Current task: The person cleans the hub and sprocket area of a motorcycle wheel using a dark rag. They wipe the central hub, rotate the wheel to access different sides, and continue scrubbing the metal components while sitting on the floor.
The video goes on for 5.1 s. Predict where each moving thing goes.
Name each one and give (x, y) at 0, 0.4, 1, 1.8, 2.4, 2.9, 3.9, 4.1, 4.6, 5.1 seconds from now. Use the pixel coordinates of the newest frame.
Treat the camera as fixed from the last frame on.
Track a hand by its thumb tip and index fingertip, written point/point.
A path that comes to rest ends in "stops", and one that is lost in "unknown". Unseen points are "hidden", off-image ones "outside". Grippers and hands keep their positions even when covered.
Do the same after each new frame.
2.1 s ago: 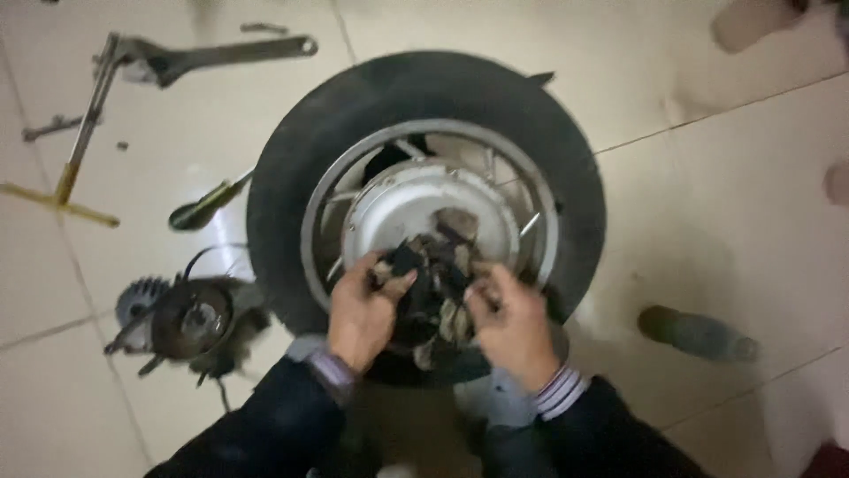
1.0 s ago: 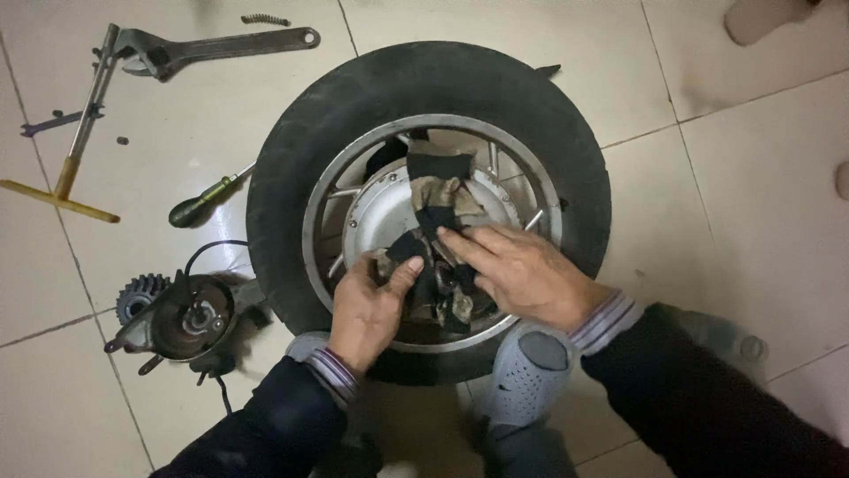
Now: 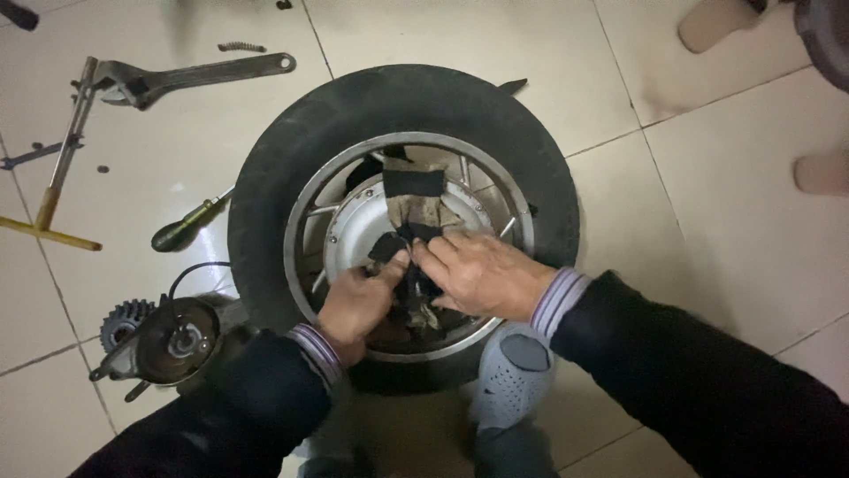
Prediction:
black and tan striped rag: (414, 242) (414, 238) (442, 244) (426, 245) (419, 260) (412, 250) (421, 261) (418, 261) (434, 262) (423, 262)
left hand: (416, 245)/(396, 260) (418, 248)/(394, 269) (428, 258)/(408, 265) (396, 288)/(391, 268) (399, 296)/(388, 269) (395, 289)/(393, 262) (399, 286)/(395, 272) (399, 283)/(396, 271) (398, 268)/(402, 243) (396, 291)/(388, 265)
right hand: (440, 302)/(411, 249) (437, 301)/(415, 251) (415, 311)/(440, 261) (425, 304)/(428, 245) (443, 306)/(432, 248) (425, 304)/(426, 253) (426, 303)/(431, 250) (425, 300)/(435, 254) (407, 304)/(444, 276) (429, 306)/(437, 253)

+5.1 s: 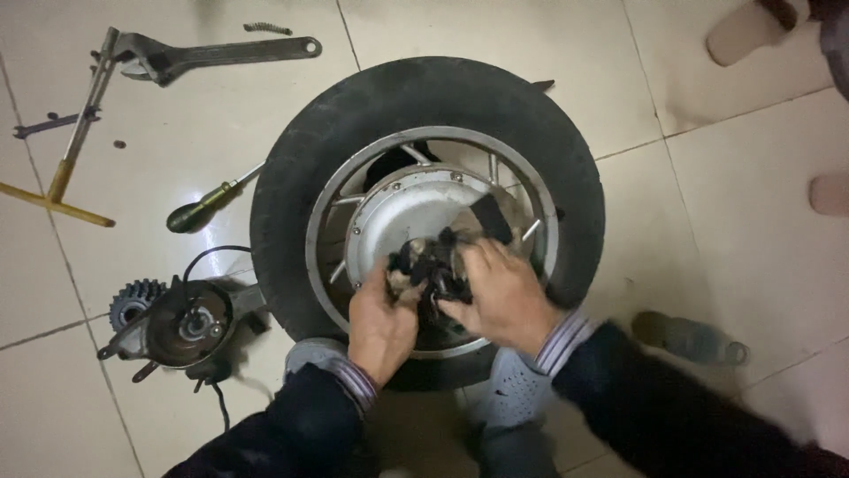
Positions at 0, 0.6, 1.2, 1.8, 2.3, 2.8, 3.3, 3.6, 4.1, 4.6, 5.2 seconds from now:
left hand: (414, 286)/(406, 259) (420, 267)/(416, 244) (432, 295)/(423, 274) (418, 284)/(408, 257) (426, 282)/(414, 265) (420, 289)/(407, 268) (419, 277)/(409, 264) (417, 262)/(421, 240) (420, 293)/(412, 267) (410, 286)/(413, 268) (409, 242)/(433, 272)
right hand: (444, 303)/(456, 250) (431, 299)/(464, 253) (462, 289)/(415, 262) (438, 296)/(432, 248) (459, 290)/(420, 245) (442, 301)/(430, 242) (439, 300)/(449, 238) (428, 295)/(461, 242) (461, 268)/(468, 240) (455, 259)/(459, 244) (447, 258)/(442, 253)

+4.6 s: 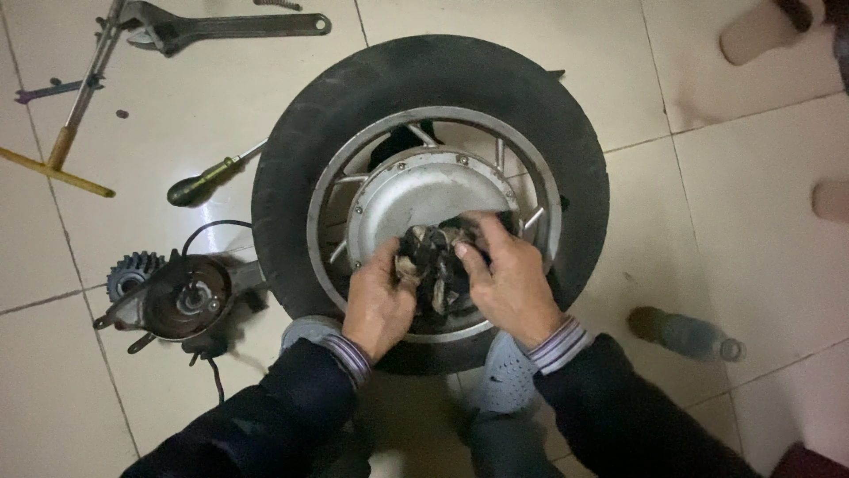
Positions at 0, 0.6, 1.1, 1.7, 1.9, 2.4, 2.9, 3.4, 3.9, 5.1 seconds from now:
black and tan striped rag: (439, 259) (436, 255) (443, 251) (444, 250) (452, 246) (462, 308) (497, 269) (539, 317) (539, 302) hidden
motorcycle wheel with silver hub: (430, 206) (430, 206) (430, 206) (430, 206) (430, 206) (430, 206) (430, 206) (439, 211) (434, 203) (486, 224)
left hand: (410, 270)/(413, 252) (412, 224)/(434, 258) (440, 219)/(435, 244) (446, 216)/(429, 239) (451, 209)/(422, 237) (420, 284)/(397, 307) (410, 324)/(399, 320) (335, 298)/(308, 288) (323, 235)/(277, 227) (455, 209)/(385, 212)
right hand: (457, 244)/(461, 229) (449, 243)/(444, 238) (450, 245)/(454, 249) (456, 241)/(459, 251) (467, 242)/(466, 256) (490, 285)/(483, 276) (619, 243)/(614, 228) (682, 352)/(690, 336) (799, 453)/(798, 440) (481, 462)/(527, 315)

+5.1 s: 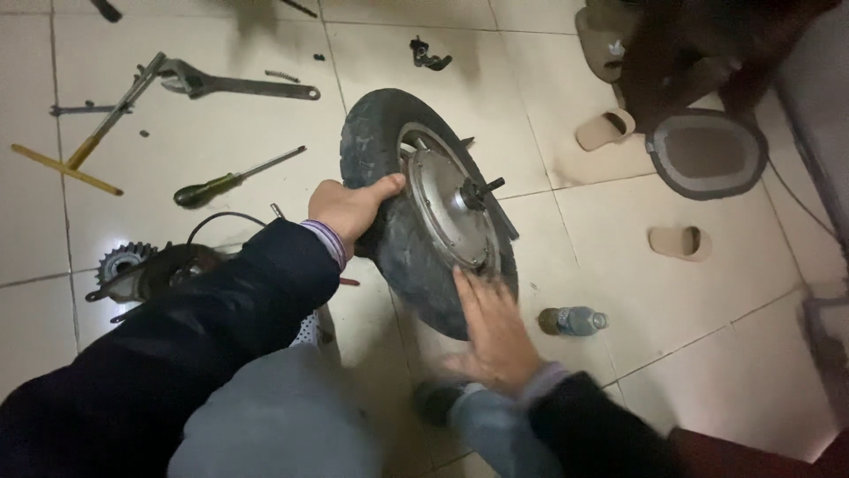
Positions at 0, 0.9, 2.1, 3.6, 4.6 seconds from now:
motorcycle wheel with silver hub: (428, 212) (451, 247) (485, 262) (503, 271) (530, 302)
plastic bottle with yellowish liquid: (572, 321) (572, 321) (572, 321) (662, 279) (577, 352)
left hand: (411, 178)/(359, 197) (507, 225)/(475, 207) (580, 236)/(500, 174) (606, 273)/(535, 187) (617, 327)/(579, 245)
right hand: (427, 369)/(457, 269) (407, 387)/(484, 311) (586, 344)/(603, 377) (646, 282)/(680, 250) (566, 369)/(573, 316)

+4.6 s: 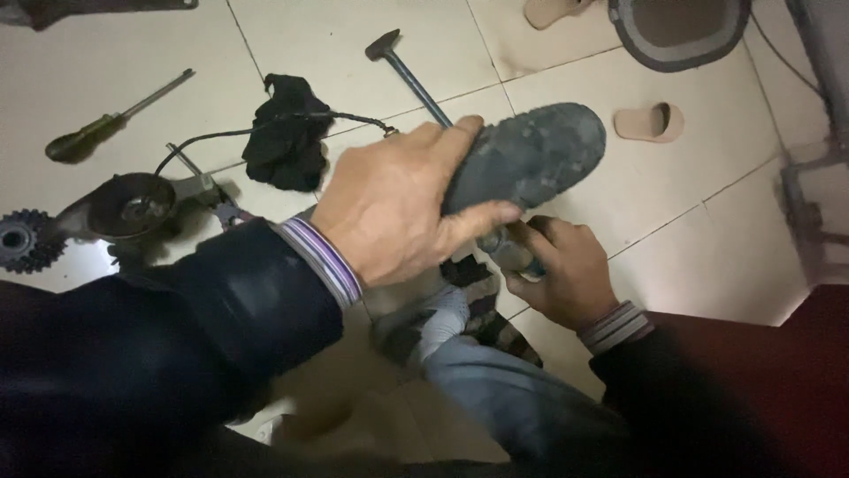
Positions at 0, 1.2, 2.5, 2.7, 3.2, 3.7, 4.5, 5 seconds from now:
black and tan striped rag: (488, 312) (488, 312) (488, 312) (488, 312) (488, 312) (488, 312) (488, 312) (474, 290)
motorcycle wheel with silver hub: (451, 206) (433, 236) (435, 235) (435, 237) (432, 224) (396, 163) (323, 133) (256, 140)
plastic bottle with yellowish liquid: (512, 252) hidden hidden hidden (536, 255) (554, 238) (539, 252) (533, 251)
left hand: (517, 212)/(478, 122) (528, 266)/(496, 163) (534, 268)/(500, 161) (533, 268)/(496, 162) (518, 244)/(485, 149) (458, 143)/(419, 75) (291, 47)/(251, 9) (148, 59)/(117, 72)
right hand: (508, 272)/(506, 215) (486, 278)/(496, 255) (491, 278)/(497, 273) (492, 279)/(497, 276) (518, 260)/(552, 223) (549, 237)/(579, 225) (531, 260)/(567, 219) (479, 285)/(474, 275)

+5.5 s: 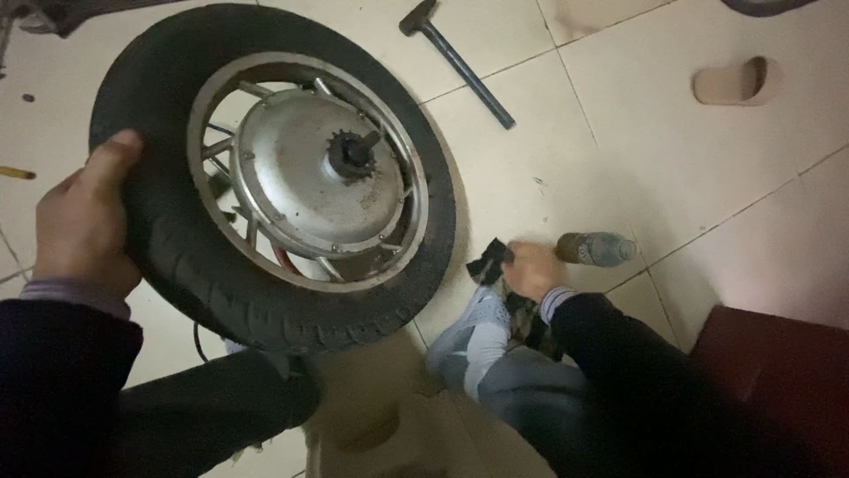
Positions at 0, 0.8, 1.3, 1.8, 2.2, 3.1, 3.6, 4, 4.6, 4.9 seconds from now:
black and tan striped rag: (517, 299) (484, 293) (497, 305) (506, 293) (482, 257) (523, 281) (476, 265) (472, 244) (498, 267) (534, 229)
motorcycle wheel with silver hub: (279, 177) (293, 191) (295, 197) (300, 206) (306, 205) (303, 154) (310, 159) (315, 176) (315, 176) (328, 181)
left hand: (137, 131)/(143, 154) (122, 134)/(130, 185) (140, 135)/(147, 181) (154, 152)/(158, 194) (160, 172)/(169, 204) (156, 116)/(173, 140) (171, 140)/(130, 180) outside (149, 200)/(114, 153) (264, 225)/(187, 231)
right hand: (502, 264)/(509, 248) (477, 262)/(468, 266) (468, 262)/(473, 277) (479, 261)/(463, 245) (498, 208)/(482, 193) (596, 252)/(615, 240) (512, 254)/(524, 243) (431, 281)/(442, 253) (521, 251)/(509, 247) (526, 210)/(559, 158)

